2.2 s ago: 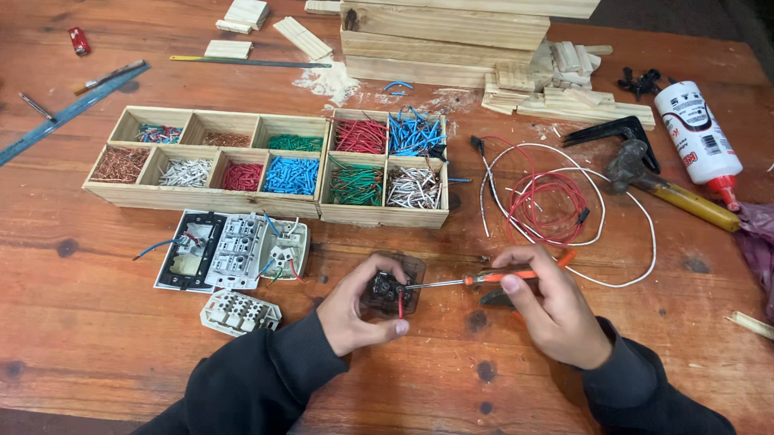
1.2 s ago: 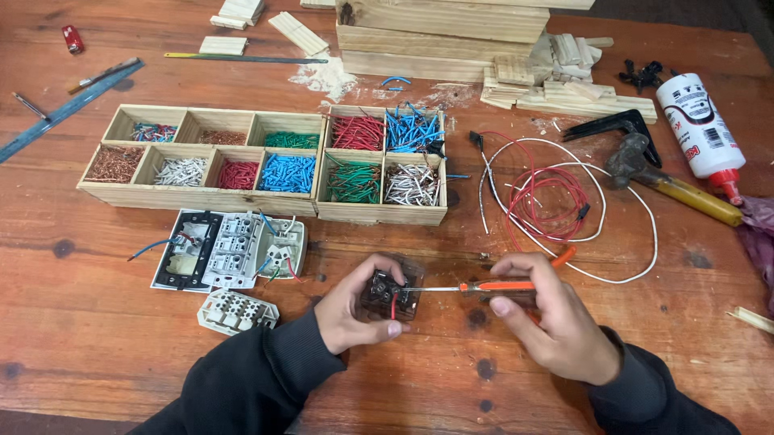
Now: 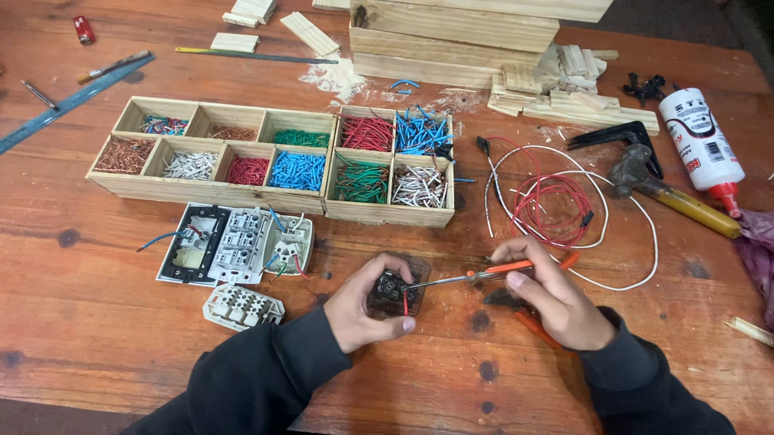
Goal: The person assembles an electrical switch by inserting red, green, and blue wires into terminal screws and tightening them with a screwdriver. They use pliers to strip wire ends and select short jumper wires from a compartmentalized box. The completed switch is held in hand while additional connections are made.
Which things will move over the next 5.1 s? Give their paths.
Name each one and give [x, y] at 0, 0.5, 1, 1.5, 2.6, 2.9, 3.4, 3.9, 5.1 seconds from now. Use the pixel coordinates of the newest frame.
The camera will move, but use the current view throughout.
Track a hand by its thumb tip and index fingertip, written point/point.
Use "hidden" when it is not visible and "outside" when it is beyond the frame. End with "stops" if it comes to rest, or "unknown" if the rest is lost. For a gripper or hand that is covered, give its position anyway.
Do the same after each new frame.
left hand: [414, 327]/[408, 283] [415, 328]/[409, 283] [414, 327]/[406, 283] [412, 325]/[406, 276] [400, 302]/[406, 283] [399, 302]/[404, 285] [399, 300]/[404, 284] [396, 295]/[400, 279] [398, 302]/[404, 286]
right hand: [513, 271]/[494, 256] [509, 267]/[498, 271] [507, 267]/[498, 278] [514, 269]/[498, 253] [506, 273]/[491, 257] [501, 271]/[496, 280] [498, 272]/[488, 277] [499, 275]/[484, 267] [492, 273]/[492, 301]

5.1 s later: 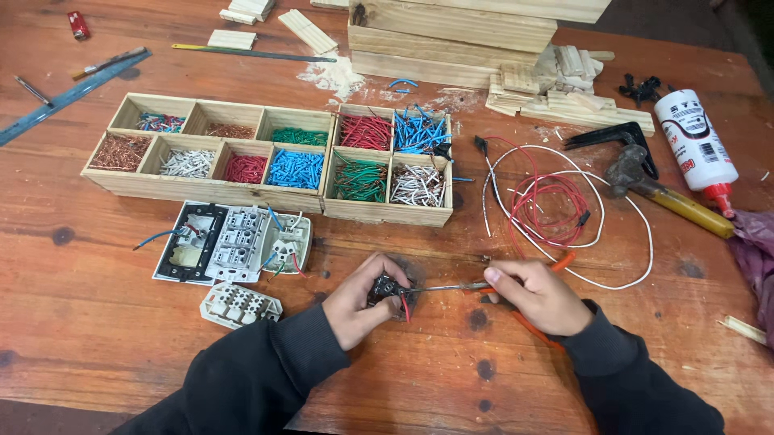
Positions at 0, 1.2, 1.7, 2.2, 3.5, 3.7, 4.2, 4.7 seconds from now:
orange-handled screwdriver: [474, 285] [477, 300] [467, 313] [468, 299] [471, 287] [467, 284] [465, 287] [464, 293]
right hand: [490, 271]/[490, 299] [485, 313]/[473, 287] [472, 315]/[475, 329] [473, 311]/[472, 293] [460, 305]/[466, 280] [465, 294]/[468, 275] [469, 298]/[467, 281] [456, 298]/[465, 300]

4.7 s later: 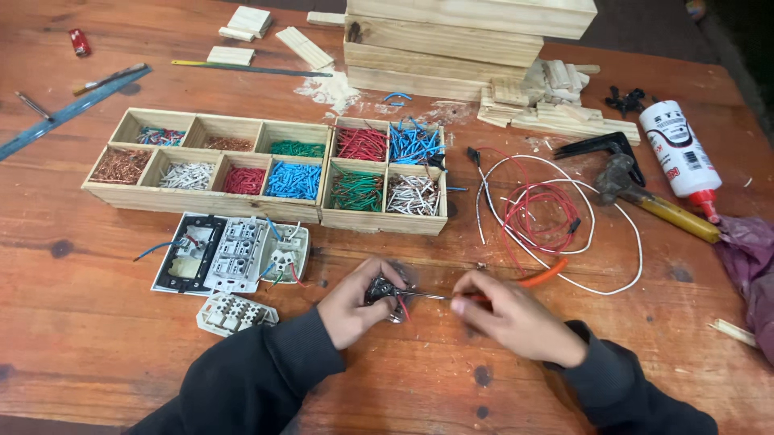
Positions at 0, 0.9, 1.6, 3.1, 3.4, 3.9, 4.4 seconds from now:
black switch with clear plate and red wire: [387, 294] [389, 287] [396, 305] [394, 302] [394, 301] [403, 304] [403, 304]
orange-handled screwdriver: [458, 300] [472, 277] [450, 268] stops
short green wire: hidden hidden hidden hidden [376, 187] [388, 205] [372, 271]
left hand: [390, 301]/[399, 288] [402, 304]/[400, 272] [405, 321]/[402, 286] [396, 310]/[386, 273] [396, 307]/[386, 274] [374, 268]/[372, 238] [371, 272]/[386, 268]
right hand: [451, 305]/[460, 307] [479, 286]/[471, 274] [427, 249]/[430, 237] [368, 196]/[378, 202] [379, 190]/[385, 189] [388, 210]/[392, 212] [387, 268]/[389, 270]

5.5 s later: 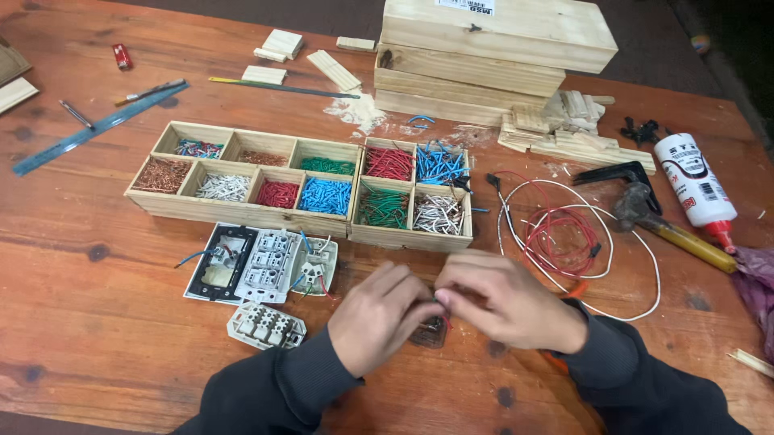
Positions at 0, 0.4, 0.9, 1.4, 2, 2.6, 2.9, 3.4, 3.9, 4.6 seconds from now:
orange-handled cutting pliers: [572, 296] [572, 296] [572, 296] [572, 296] [572, 296] [543, 326] [520, 331] [493, 309] [483, 307] [485, 312]
short green wire: [433, 297] [456, 282] [455, 297] [451, 299] [443, 284] [428, 273] [426, 267] [421, 259] [432, 266] [446, 277]
left hand: [442, 305]/[423, 304] [436, 291]/[439, 280] [435, 298]/[438, 295] [435, 296]/[438, 297] [423, 288]/[430, 285] [416, 280]/[422, 278] [415, 276]/[420, 278] [414, 272]/[410, 276] [424, 279]/[414, 279] [433, 283]/[430, 289]
right hand: [439, 295]/[452, 306] [479, 285]/[473, 287] [473, 302]/[473, 307] [463, 307]/[462, 310] [485, 291]/[476, 280] [553, 377]/[551, 300] [535, 381]/[527, 320] [477, 337]/[479, 289] [467, 338]/[462, 307] [464, 352]/[442, 301]

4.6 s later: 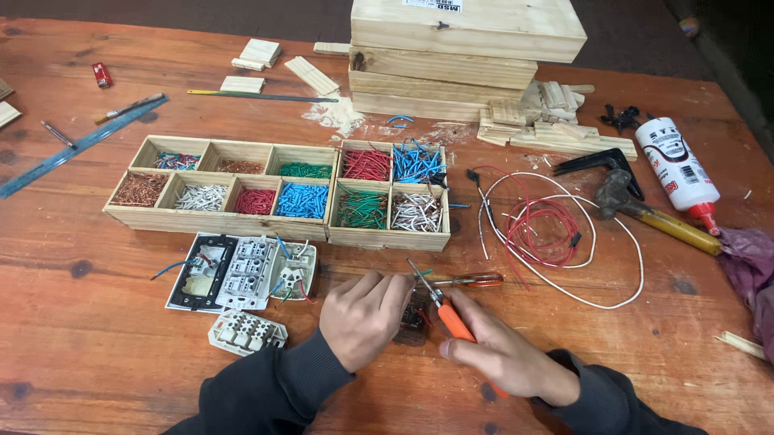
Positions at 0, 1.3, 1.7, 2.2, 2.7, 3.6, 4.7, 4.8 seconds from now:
orange-handled cutting pliers: [444, 307] [441, 324] [435, 317] [448, 333] [441, 324] [444, 324] [466, 310] [461, 318]
short green wire: [421, 274] [411, 284] [413, 288] [415, 294] hidden hidden [405, 280] [407, 278]
left hand: [408, 281]/[406, 287] [407, 285]/[408, 315] [386, 302]/[399, 295] [410, 299]/[408, 325] [401, 292]/[396, 302] [413, 299]/[409, 291] [400, 282]/[411, 302] [402, 281]/[412, 300]
right hand: [442, 348]/[420, 299] [435, 354]/[431, 328] [427, 347]/[419, 323] [450, 364]/[443, 340] [436, 354]/[438, 336] [434, 354]/[427, 333] [462, 354]/[448, 323] [460, 362]/[441, 320]

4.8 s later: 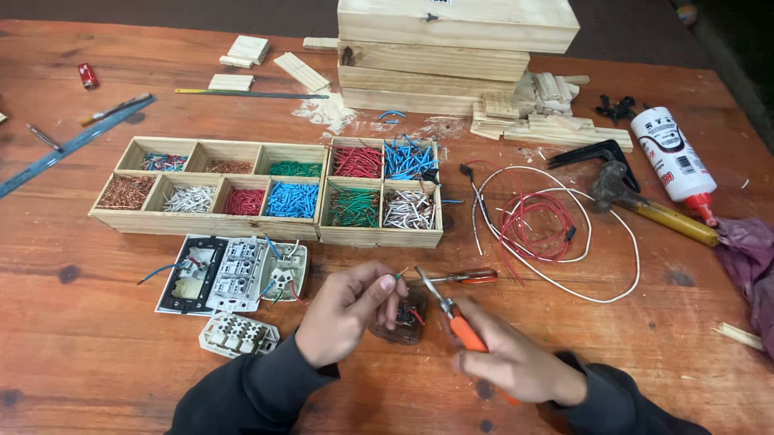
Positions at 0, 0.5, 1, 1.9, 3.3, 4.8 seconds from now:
orange-handled cutting pliers: [453, 314] [482, 326] [474, 326] [448, 313] [481, 323] [481, 323]
short green wire: [399, 275] [394, 276] [401, 280] [418, 283] [418, 297] [437, 275]
left hand: [393, 278]/[404, 297] [388, 278]/[404, 291] [393, 284]/[405, 293] [412, 289]/[419, 296] [412, 299]/[412, 309] [391, 331]/[402, 279]
right hand: [454, 358]/[435, 317] [497, 363]/[495, 318] [460, 350]/[478, 328] [434, 340]/[426, 328] [435, 317]/[433, 290] [439, 283]/[436, 275]

